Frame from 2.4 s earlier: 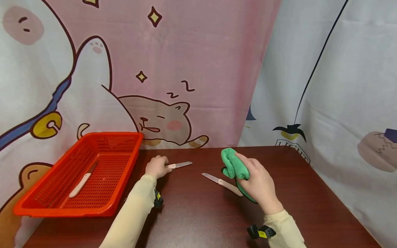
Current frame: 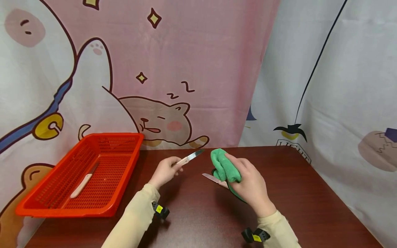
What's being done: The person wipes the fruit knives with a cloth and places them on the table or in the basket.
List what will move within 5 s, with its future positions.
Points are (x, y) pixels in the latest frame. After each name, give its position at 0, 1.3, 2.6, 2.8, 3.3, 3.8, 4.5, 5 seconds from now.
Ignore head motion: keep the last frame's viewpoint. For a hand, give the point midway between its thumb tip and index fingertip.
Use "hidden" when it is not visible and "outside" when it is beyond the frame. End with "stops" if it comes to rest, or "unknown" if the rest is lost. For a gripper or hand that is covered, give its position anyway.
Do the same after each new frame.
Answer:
green cloth: (225, 167) (205, 172) (229, 158) (226, 159) (214, 166) (205, 171) (213, 167) (223, 160)
fruit knife with pale handle: (187, 160) (193, 168) (193, 161) (193, 161) (195, 161) (191, 166) (197, 165) (197, 164)
left hand: (187, 165) (198, 172) (194, 169) (194, 169) (196, 168) stops
right hand: (234, 167) (212, 172) (238, 159) (235, 160) (222, 167) (214, 172) (222, 167) (232, 161)

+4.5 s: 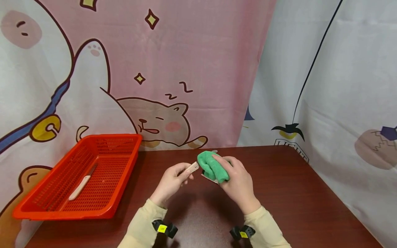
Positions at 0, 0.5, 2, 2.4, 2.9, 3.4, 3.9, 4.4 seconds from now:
green cloth: (212, 167) (221, 160) (206, 170) (207, 170) (215, 165) (226, 158) (231, 156) (227, 158)
fruit knife with pale handle: (196, 165) (196, 164) (192, 166) (193, 167) (197, 166) (198, 164) (193, 163) (188, 156)
left hand: (197, 172) (196, 171) (198, 170) (200, 171) (199, 172) (199, 172) (196, 170) (186, 162)
right hand: (221, 167) (231, 160) (216, 170) (216, 170) (224, 166) (236, 159) (239, 157) (236, 159)

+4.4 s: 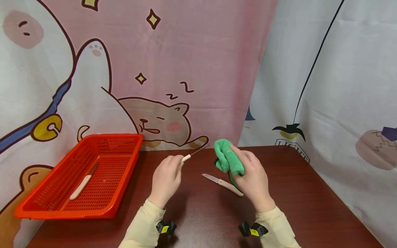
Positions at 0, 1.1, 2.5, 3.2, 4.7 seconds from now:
green cloth: (228, 158) (208, 170) (234, 156) (222, 163) (211, 168)
fruit knife with pale handle: (189, 156) (194, 162) stops
right hand: (237, 159) (217, 171) (241, 157) (230, 163) (221, 169)

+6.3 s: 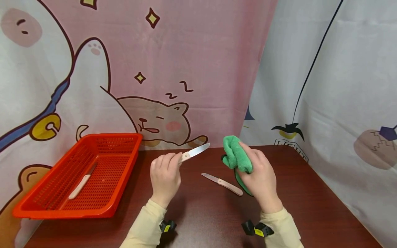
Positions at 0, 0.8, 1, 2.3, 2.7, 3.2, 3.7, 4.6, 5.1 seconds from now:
green cloth: (236, 154) (211, 169) (208, 170) (222, 161) (231, 157) (235, 158) (239, 159) (239, 161) (238, 162)
fruit knife with pale handle: (189, 155) (194, 161) (193, 162) (197, 159) (196, 158) (191, 157) (178, 150) (157, 134) (139, 126)
left hand: (184, 156) (192, 161) (193, 161) (193, 160) (192, 160) (187, 158) (175, 155) (157, 141) (138, 133)
right hand: (244, 155) (220, 169) (218, 171) (231, 163) (239, 158) unknown

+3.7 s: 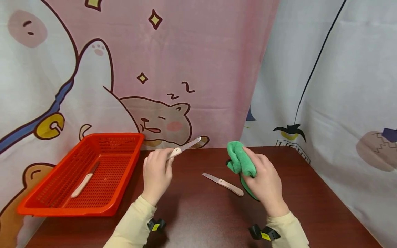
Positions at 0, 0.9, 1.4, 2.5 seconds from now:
fruit knife with pale handle: (179, 150) (159, 133) (141, 125) hidden
left hand: (177, 154) (158, 140) (140, 133) unknown

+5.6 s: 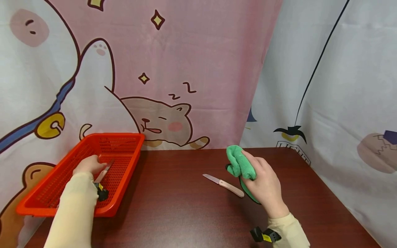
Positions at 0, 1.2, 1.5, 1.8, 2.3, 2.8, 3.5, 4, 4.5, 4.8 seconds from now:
left hand: (108, 164) (123, 132) (141, 134) (162, 144) (189, 163) (214, 181) (232, 188) (238, 188) (241, 190) (235, 192)

